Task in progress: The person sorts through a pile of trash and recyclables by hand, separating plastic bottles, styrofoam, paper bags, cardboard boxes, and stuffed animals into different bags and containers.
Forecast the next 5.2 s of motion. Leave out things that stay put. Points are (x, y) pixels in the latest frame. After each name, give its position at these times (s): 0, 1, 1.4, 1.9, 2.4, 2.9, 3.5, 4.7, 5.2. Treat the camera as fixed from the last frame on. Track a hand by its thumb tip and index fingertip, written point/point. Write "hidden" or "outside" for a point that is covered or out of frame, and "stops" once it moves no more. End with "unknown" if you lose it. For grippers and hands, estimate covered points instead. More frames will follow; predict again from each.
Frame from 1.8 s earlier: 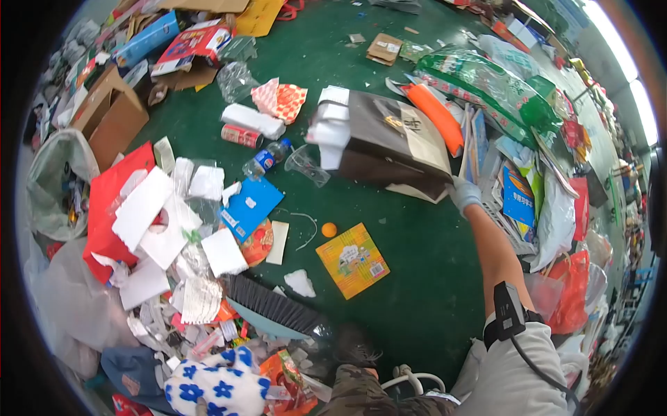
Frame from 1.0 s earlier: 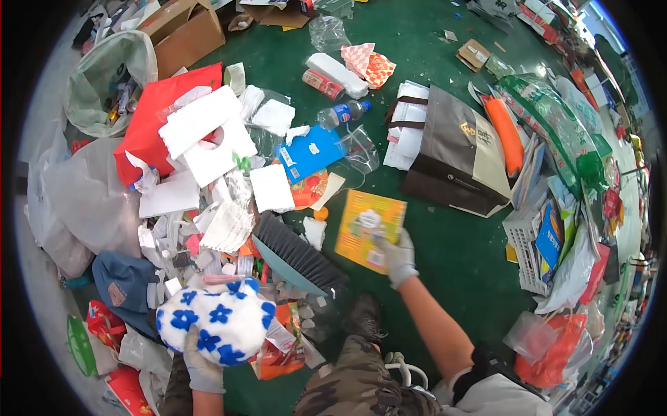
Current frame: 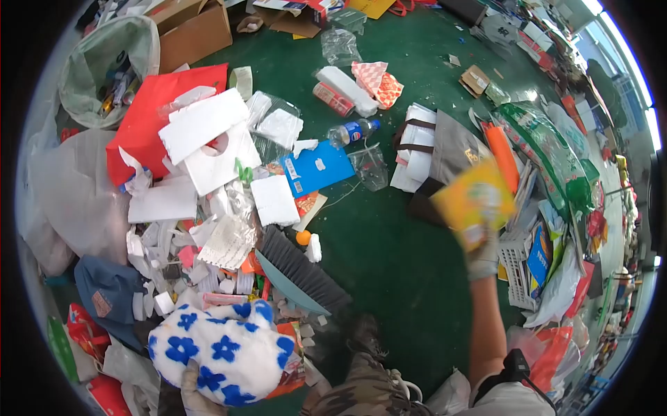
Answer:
white plush bag with blue flowers: (219, 352) (138, 311) (150, 228) (162, 215) stops
clear plastic cup: (369, 167) (294, 200) (326, 288) (349, 300) hidden hidden hidden hidden hidden
orange plastic snack bag: (290, 362) (290, 362) (290, 362) (265, 366) (216, 331) (182, 335) outside (369, 386) (317, 316)
left hand: (191, 364)/(201, 355) (108, 313)/(120, 303) (96, 250)/(119, 245) (257, 366)/(237, 333) (179, 330)/(177, 317) (147, 336)/(146, 321) outside (112, 338)/(115, 325) (171, 415)/(170, 408)
right hand: (486, 224)/(479, 212) (296, 216)/(294, 208) (330, 297)/(333, 286) (344, 311)/(346, 303) outside unknown

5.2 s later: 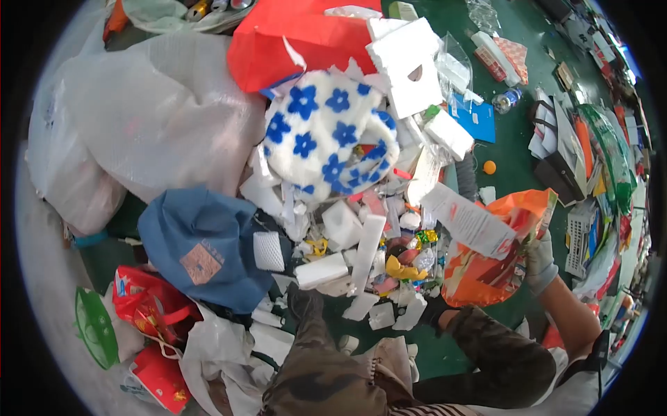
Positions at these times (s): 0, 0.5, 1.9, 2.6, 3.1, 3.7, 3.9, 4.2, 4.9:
white plush bag with blue flowers: (328, 135) (328, 135) (436, 301) (477, 218) (545, 224) (451, 118) (443, 87) (434, 100) (394, 165)
orange plastic snack bag: (498, 250) (474, 313) (385, 323) stops
red tote bag with gold print: (297, 42) (297, 42) (305, 21) outside (473, 372) outside stops
left hand: (287, 395)/(281, 384) (263, 225)/(250, 198) (321, 52)/(324, 1) unknown
right hand: (521, 236)/(526, 226) (509, 324)/(523, 292) (466, 377)/(486, 349) (590, 355)/(608, 333) (606, 360)/(614, 341) unknown

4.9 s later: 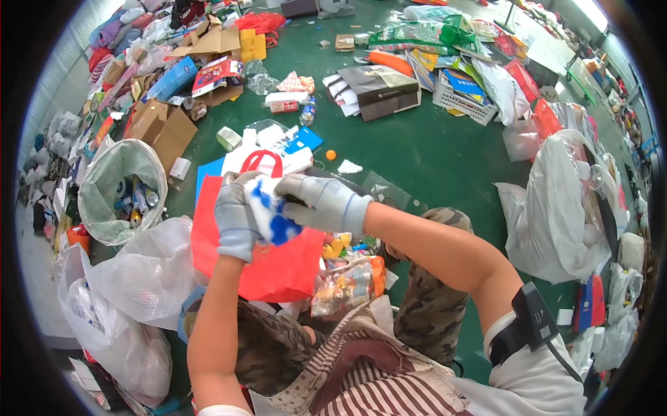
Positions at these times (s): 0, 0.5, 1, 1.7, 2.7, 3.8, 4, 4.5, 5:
white plush bag with blue flowers: (271, 210) (294, 243) (270, 199) (302, 202) (469, 127) hidden outside hidden hidden
red tote bag with gold print: (261, 248) (261, 248) (261, 248) (261, 248) (261, 248) (261, 248) (261, 248) (261, 248) (255, 232)
left hand: (257, 189)/(261, 176) (292, 220)/(286, 209) (263, 184)/(263, 156) (303, 206)/(291, 156) (238, 169)/(240, 165) (283, 149)/(286, 146) (280, 158)/(280, 152) (189, 194)/(196, 185) (249, 273)/(247, 271)
right hand: (288, 208)/(280, 191) (297, 235)/(255, 178) (282, 196)/(268, 170) (292, 193)/(285, 160) (473, 139)/(472, 130) unknown

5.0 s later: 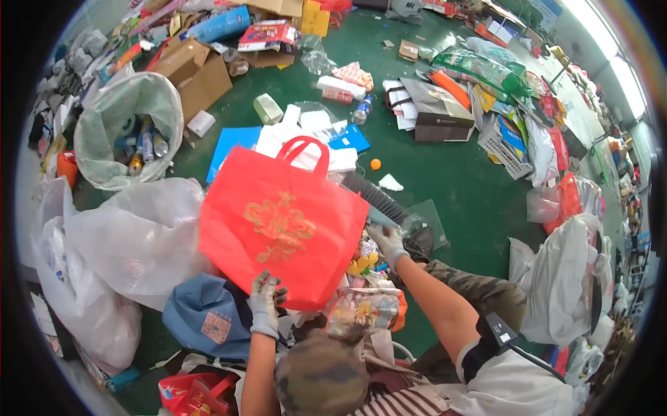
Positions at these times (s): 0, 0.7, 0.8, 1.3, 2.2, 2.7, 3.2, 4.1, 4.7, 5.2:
orange plastic snack bag: (366, 311) (366, 311) (366, 311) (362, 303) hidden hidden hidden hidden (466, 228) (466, 228)
red tote bag with gold print: (281, 227) (258, 256) (251, 257) (255, 256) (275, 235) (449, 170) (461, 215) stops
square styrofoam sheet with hole: hidden hidden hidden hidden hidden (276, 158) (276, 158) (276, 158) (285, 151) (313, 168)
flat rectangular styrofoam slab: hidden hidden hidden hidden hidden (247, 205) (247, 205) (251, 117) hidden hidden
left hand: (271, 277)/(266, 272) (222, 274)/(210, 267) (208, 276)/(203, 269) (213, 280)/(214, 269) (303, 293)/(307, 272) (358, 288)/(362, 277) (298, 255)/(288, 242) (281, 291)/(256, 276) (283, 294)/(258, 279) (263, 264)/(234, 256)
right hand: (369, 230)/(382, 223) (303, 312)/(291, 276) (344, 314)/(331, 269) (363, 305)/(363, 285) (290, 243)/(281, 238) (455, 177)/(469, 165) (434, 233)/(438, 226) (282, 138)/(278, 122) (300, 181)/(294, 149) (338, 178)/(331, 167)

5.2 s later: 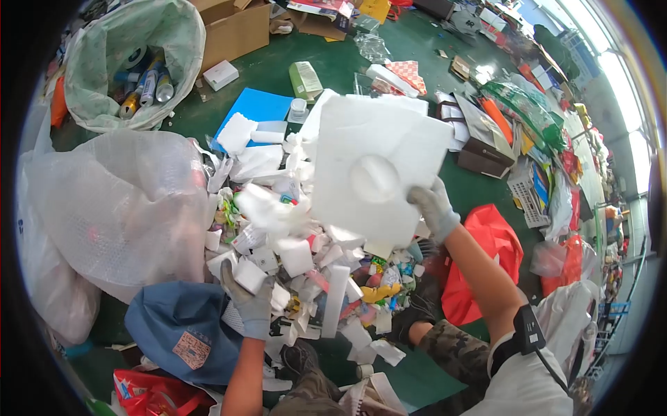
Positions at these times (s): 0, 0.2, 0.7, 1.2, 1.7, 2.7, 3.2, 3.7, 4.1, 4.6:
square styrofoam sheet with hole: (377, 175) (337, 266) (340, 295) (499, 304) (474, 287) hidden hidden hidden hidden hidden
long styrofoam block: hidden (318, 115) (318, 115) (318, 115) (318, 115) (318, 115) (318, 115) (318, 115) (318, 115) (369, 136)
small square styrofoam piece: hidden hidden hidden hidden hidden hidden hidden (284, 179) (344, 133) (374, 182)
left hand: (268, 279)/(230, 261) (279, 274)/(266, 258) (337, 291)/(334, 277) (426, 297)/(433, 258) (466, 240)/(482, 228) (349, 278)/(339, 232) (328, 280)/(311, 240) (289, 167)/(267, 159) (354, 130)/(332, 122) (374, 184)/(362, 165)
right hand: (405, 197)/(396, 178) (382, 274)/(366, 258) (397, 305)/(377, 270) (494, 323)/(513, 324) (473, 308)/(483, 311) (449, 285)/(458, 267) (367, 242)/(363, 212) (359, 272)/(355, 242) (351, 298)/(344, 257) (422, 207)/(420, 187)

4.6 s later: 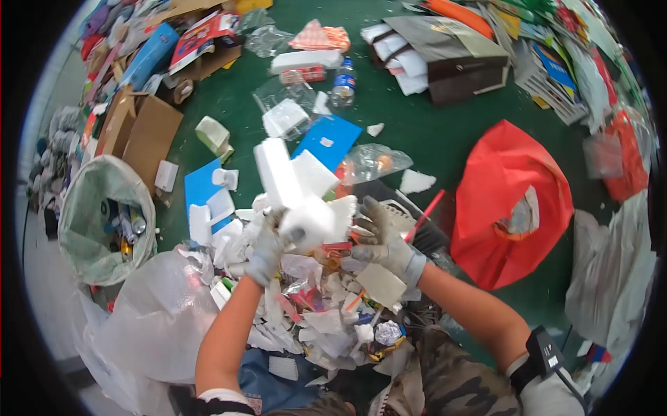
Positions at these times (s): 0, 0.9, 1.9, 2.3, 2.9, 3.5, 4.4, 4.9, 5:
long styrofoam block: (277, 175) (445, 272) (458, 276) (505, 279) (554, 343) (536, 363) hidden hidden hidden
small square styrofoam piece: (310, 224) (448, 331) (416, 319) (458, 317) (536, 371) hidden hidden hidden hidden
light blue broom head: (391, 215) (391, 215) (391, 215) (391, 215) (391, 215) (391, 215) (391, 215) (347, 238) (324, 272)
crumpled lined paper sheet: (394, 218) (394, 218) (394, 218) (394, 218) (394, 218) (394, 218) (394, 218) (256, 280) (250, 286)
left hand: (304, 232)/(291, 209) (427, 290)/(444, 276) (370, 257)/(386, 252) (395, 258)/(403, 250) (390, 408)/(397, 406) (385, 375)/(398, 373) (396, 287)/(394, 259) (260, 299)/(248, 300) (251, 296)/(234, 295)
right hand: (352, 252)/(367, 198) (462, 353)/(442, 315) (415, 349)/(418, 308) (458, 324)/(472, 288) (530, 373)/(546, 357) (427, 356)/(425, 347) (434, 269)/(442, 238) (380, 291)/(379, 263) (377, 310)/(367, 277)

